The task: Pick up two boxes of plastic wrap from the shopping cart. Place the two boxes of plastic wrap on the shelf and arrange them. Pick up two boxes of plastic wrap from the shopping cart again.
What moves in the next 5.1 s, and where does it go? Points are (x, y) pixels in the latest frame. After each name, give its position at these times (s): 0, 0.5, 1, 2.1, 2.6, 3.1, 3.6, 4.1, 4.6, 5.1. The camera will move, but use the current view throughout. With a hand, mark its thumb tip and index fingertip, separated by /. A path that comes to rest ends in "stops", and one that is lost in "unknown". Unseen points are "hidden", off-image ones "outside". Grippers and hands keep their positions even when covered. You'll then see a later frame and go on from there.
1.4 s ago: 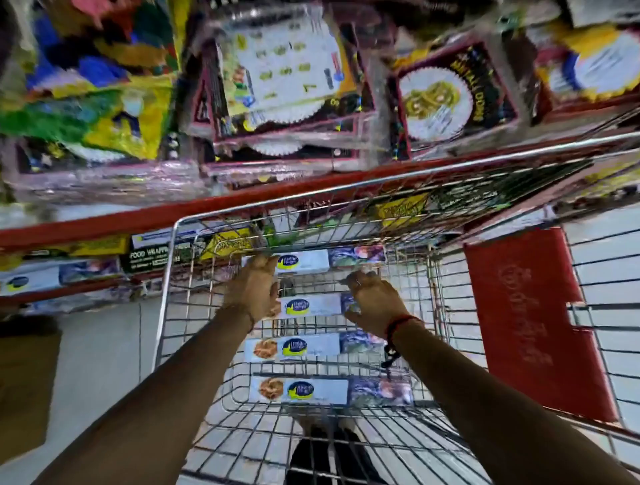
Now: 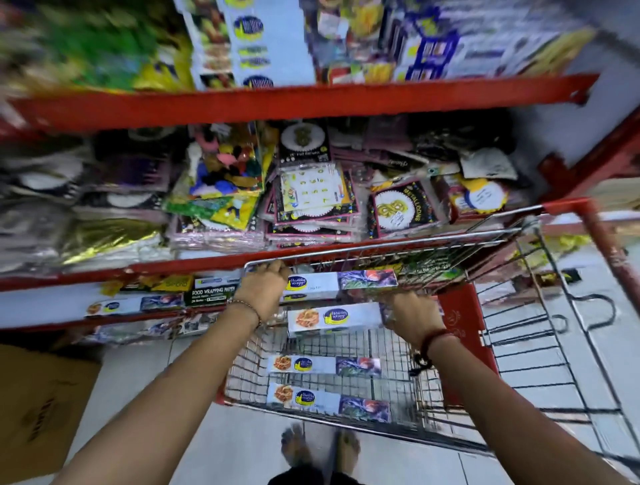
white plastic wrap box: (326, 284) (306, 209) (300, 60) (289, 45) stops
white plastic wrap box: (360, 317) (351, 247) (331, 136) (307, 98) (298, 48) (297, 37) (296, 33) (294, 25) stops
left hand: (265, 293)/(283, 272) (223, 214)/(244, 185) (209, 64)/(225, 26) (240, 40)/(237, 21) (221, 17)/outside (217, 4)/outside (257, 61)/(244, 3) (287, 231)/(287, 199) (286, 354)/(290, 330) (281, 361)/(293, 350)
right hand: (389, 312)/(394, 308) (395, 242)/(372, 226) (378, 106)/(349, 77) (340, 56)/(316, 26) (314, 10)/outside outside (317, 44)/(338, 3) (330, 218)/(340, 187) (348, 383)/(348, 358) (344, 407)/(343, 389)

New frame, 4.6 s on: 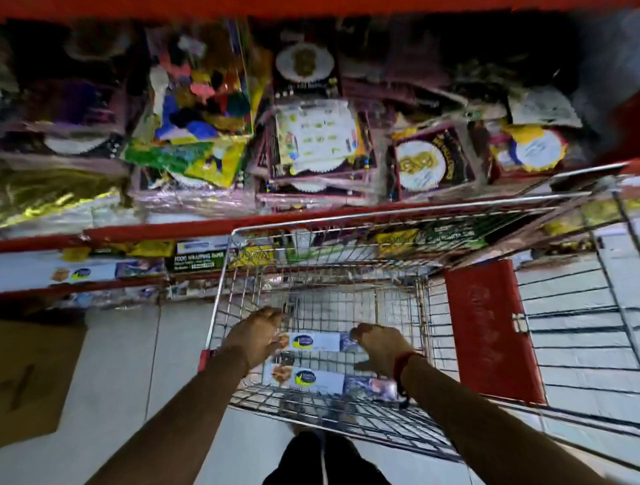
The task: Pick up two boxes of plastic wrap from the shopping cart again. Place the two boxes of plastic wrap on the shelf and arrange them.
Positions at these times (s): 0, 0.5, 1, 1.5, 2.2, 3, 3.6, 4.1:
white plastic wrap box: (325, 342) (330, 339) (329, 320) (334, 286) outside outside outside outside
white plastic wrap box: (332, 382) (327, 379) (354, 363) (375, 322) (380, 85) outside outside outside
left hand: (284, 337)/(288, 307) (277, 338)/(292, 325) (272, 334)/(287, 315) (264, 305)/(270, 275) (147, 60)/outside outside outside outside
right hand: (357, 369)/(356, 338) (350, 387)/(348, 367) (379, 360)/(373, 352) (401, 328)/(398, 303) (437, 117)/(436, 33) (397, 12)/outside outside outside

